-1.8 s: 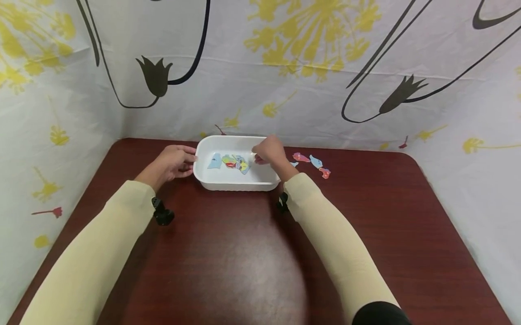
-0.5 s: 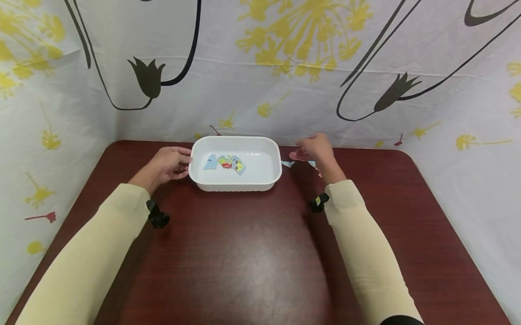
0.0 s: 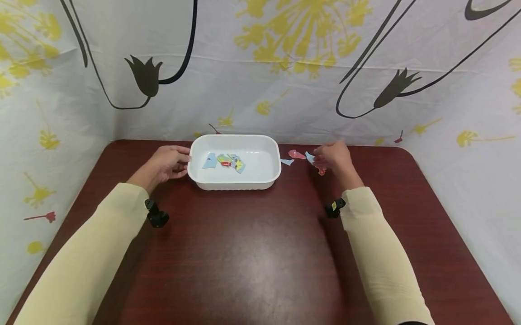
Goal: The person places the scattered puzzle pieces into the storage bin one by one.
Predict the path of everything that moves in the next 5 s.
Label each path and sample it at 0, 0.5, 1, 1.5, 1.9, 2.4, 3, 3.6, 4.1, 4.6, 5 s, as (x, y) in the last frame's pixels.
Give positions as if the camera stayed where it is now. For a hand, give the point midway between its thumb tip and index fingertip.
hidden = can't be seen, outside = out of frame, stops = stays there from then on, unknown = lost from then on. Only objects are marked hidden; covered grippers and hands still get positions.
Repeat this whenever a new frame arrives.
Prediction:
orange and purple puzzle piece: (321, 171) (321, 170) (321, 169) (320, 169) (320, 170) (320, 167) (318, 160) (311, 152) (308, 145) (294, 140) (282, 139)
right hand: (320, 152) (327, 160) (328, 167) (326, 171) (326, 171) (328, 163) (324, 157) (321, 148) (318, 142) (304, 136) (292, 135)

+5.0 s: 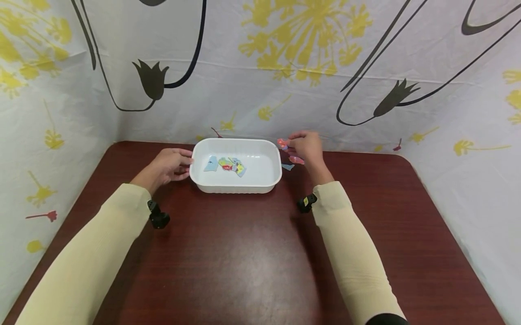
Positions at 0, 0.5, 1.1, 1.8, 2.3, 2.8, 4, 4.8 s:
orange and purple puzzle piece: (283, 144) (269, 146) (252, 153) (248, 160) stops
right hand: (293, 140) (279, 143) (261, 151) (258, 159) (259, 157) (270, 142) (310, 149) (316, 164)

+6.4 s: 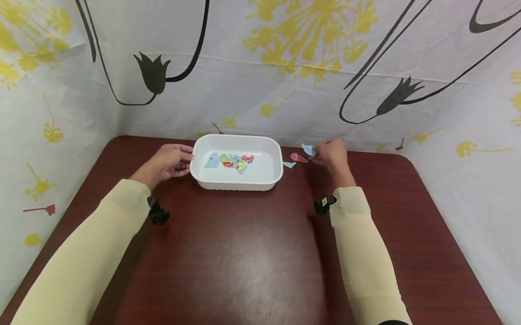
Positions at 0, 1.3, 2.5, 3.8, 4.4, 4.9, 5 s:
rounded light blue puzzle piece: (309, 150) (280, 146) (256, 163) stops
right hand: (319, 148) (288, 143) (270, 157) (285, 142) (307, 148) (309, 154) (308, 155)

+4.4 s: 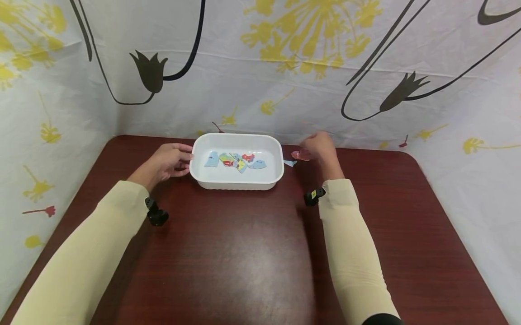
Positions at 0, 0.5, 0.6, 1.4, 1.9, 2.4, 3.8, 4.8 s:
pink and red puzzle piece: (296, 155) (298, 156) (298, 156) (296, 155) (295, 156) (296, 156) (305, 142) (264, 143)
right hand: (308, 146) (310, 153) (309, 154) (306, 160) (307, 162) (306, 164) (315, 143) (277, 144)

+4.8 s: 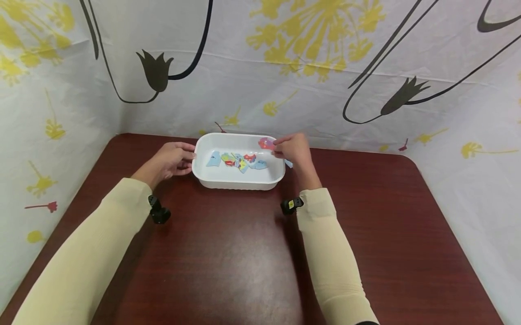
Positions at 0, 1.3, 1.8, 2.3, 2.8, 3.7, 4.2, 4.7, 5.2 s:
pink and red puzzle piece: (266, 144) (227, 167) (220, 172) stops
right hand: (279, 145) (239, 168) (235, 171) (234, 170) (241, 159) (280, 144) (293, 145) (295, 154) (293, 162)

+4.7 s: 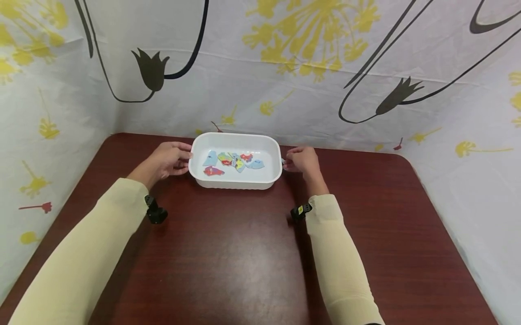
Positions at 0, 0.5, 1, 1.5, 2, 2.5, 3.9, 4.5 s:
angular light blue puzzle piece: (284, 162) (283, 162) (283, 163) (283, 164) (285, 161) (290, 159) (259, 148) (236, 164)
right hand: (292, 154) (290, 162) (292, 167) (292, 168) (291, 161) (297, 155) (266, 146) (244, 161)

